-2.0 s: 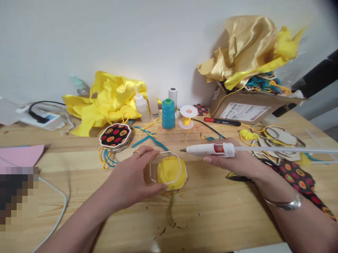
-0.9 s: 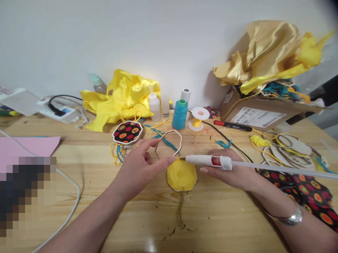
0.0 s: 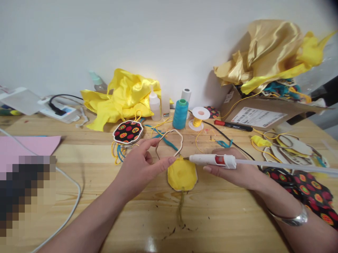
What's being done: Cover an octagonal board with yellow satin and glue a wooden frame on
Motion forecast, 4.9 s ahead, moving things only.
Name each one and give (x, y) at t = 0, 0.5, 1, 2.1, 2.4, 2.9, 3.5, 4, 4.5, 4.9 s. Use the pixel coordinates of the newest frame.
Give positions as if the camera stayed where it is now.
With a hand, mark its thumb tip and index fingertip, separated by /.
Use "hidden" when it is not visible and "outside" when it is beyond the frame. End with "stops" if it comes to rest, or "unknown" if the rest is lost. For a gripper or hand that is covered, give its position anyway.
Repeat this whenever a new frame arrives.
white hot glue gun: (214, 160) (210, 163) (213, 161) (233, 165) (229, 165) (235, 166) (222, 179) (223, 179) (214, 182) (211, 183)
right hand: (205, 168)/(220, 172) (199, 170)/(213, 175) (201, 169)/(216, 173) (225, 178)/(240, 177) (223, 178)/(237, 177) (228, 181)/(241, 178) (216, 197)/(230, 191) (219, 198)/(233, 192) (206, 200)/(219, 195) (205, 201)/(216, 195)

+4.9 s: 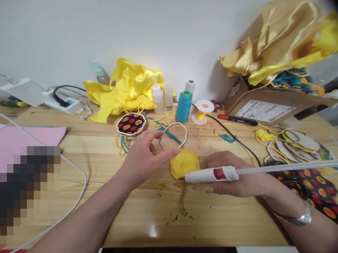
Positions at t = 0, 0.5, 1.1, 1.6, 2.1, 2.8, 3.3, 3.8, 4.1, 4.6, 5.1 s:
white hot glue gun: (213, 174) (224, 172) (226, 170) (238, 157) (207, 161) (205, 159) (206, 162) (205, 170) (208, 172) (207, 169) (207, 159)
right hand: (207, 191)/(218, 186) (216, 190)/(231, 184) (220, 188)/(234, 183) (228, 172)/(241, 173) (195, 172)/(212, 173) (193, 170)/(210, 171) (193, 173)/(211, 173) (194, 185)/(208, 181) (197, 187)/(211, 183) (198, 183)/(212, 180) (196, 170)/(215, 171)

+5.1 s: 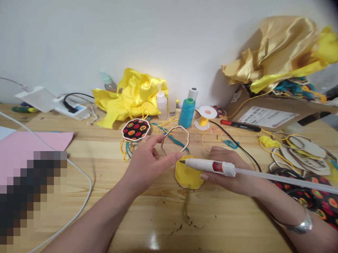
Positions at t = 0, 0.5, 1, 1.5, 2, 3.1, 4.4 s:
white hot glue gun: (212, 166) (210, 164) (263, 138) (265, 139) (242, 145) (241, 147) (227, 160)
octagonal wooden frame: (175, 142) (175, 142) (187, 156) (191, 170) stops
left hand: (181, 152)/(167, 139) (180, 153)/(167, 138) (188, 170)/(178, 143) (189, 185)/(184, 156) (189, 182)/(187, 154) (186, 181)/(188, 153) (186, 185)/(187, 156)
right hand: (201, 177)/(220, 178) (198, 173)/(216, 177) (258, 141)/(248, 146) (257, 140)/(245, 150) (229, 153)/(242, 157) (230, 155)/(241, 158) (217, 173)/(212, 166)

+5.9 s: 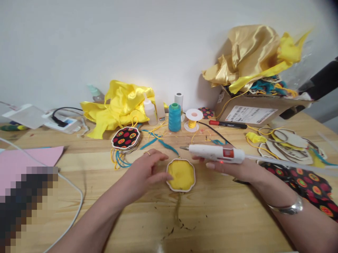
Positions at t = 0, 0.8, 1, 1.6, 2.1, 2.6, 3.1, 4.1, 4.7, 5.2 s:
white hot glue gun: (219, 153) (214, 152) (213, 153) (211, 152) (222, 144) (221, 141) (213, 147) (211, 148) (216, 148) (213, 149)
left hand: (173, 176)/(172, 161) (170, 164)/(174, 158) (171, 166)/(175, 159) (171, 168)/(175, 160) (170, 162)/(170, 156) (181, 192)/(180, 161) (181, 190)/(179, 159) (180, 190)/(180, 160) (179, 189)/(181, 160) (181, 193)/(180, 162)
right hand: (207, 166)/(199, 159) (213, 163)/(194, 156) (210, 164)/(194, 157) (208, 162)/(192, 156) (218, 152)/(200, 148) (217, 147)/(206, 151) (209, 156)/(195, 157) (205, 155)/(195, 160) (212, 155)/(198, 156) (209, 156)/(195, 158)

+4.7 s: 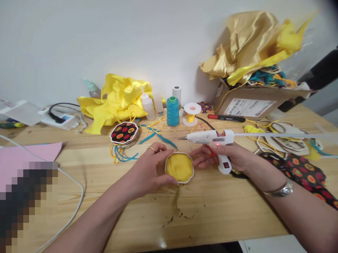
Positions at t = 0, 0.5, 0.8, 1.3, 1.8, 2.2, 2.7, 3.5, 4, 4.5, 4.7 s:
white hot glue gun: (213, 139) (211, 140) (210, 141) (222, 130) (212, 139) (211, 140) (211, 139) (231, 130) (236, 127) stops
yellow satin-covered octagonal board: (180, 167) (179, 167) (179, 167) (179, 167) (179, 167) (179, 167) (179, 167) (186, 170) hidden hidden hidden
left hand: (178, 180)/(179, 153) (179, 184)/(178, 155) (180, 183)/(177, 154) (178, 181)/(174, 148) (175, 177)/(176, 148) (175, 177)/(176, 147) (175, 176)/(177, 148) (185, 184)/(199, 158) (189, 181)/(199, 167) (187, 179)/(199, 166) (188, 180)/(203, 161)
right hand: (210, 146)/(197, 149) (207, 148)/(193, 150) (205, 147)/(192, 151) (217, 135)/(206, 141) (211, 146)/(194, 148) (208, 148)/(199, 151) (210, 143)/(204, 148) (226, 135)/(215, 144) (228, 133)/(218, 140) stops

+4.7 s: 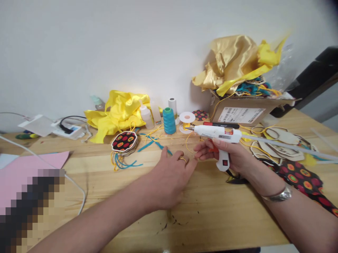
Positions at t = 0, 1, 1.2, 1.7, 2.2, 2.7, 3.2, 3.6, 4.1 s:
white hot glue gun: (220, 135) (222, 135) (222, 134) (220, 136) (219, 136) (219, 137) (218, 136) (205, 147) (202, 149)
octagonal wooden frame: hidden (178, 173) (176, 173) (175, 172) (175, 173) (172, 175) stops
yellow satin-covered octagonal board: hidden (179, 176) (176, 173) (176, 173) (176, 174) (172, 175) stops
left hand: (182, 186)/(196, 168) (180, 186)/(193, 160) (180, 180)/(185, 156) (182, 184)/(182, 162) (183, 184)/(183, 164) (159, 168)/(159, 152) (169, 186)/(165, 157) (167, 183)/(165, 157) (164, 182)/(163, 161)
right hand: (214, 140)/(209, 149) (216, 141)/(208, 149) (216, 140)/(208, 145) (213, 141)/(206, 145) (213, 142)/(205, 146) (213, 141)/(208, 148) (212, 142)/(206, 148) (202, 154)/(191, 154) (198, 155)/(188, 154)

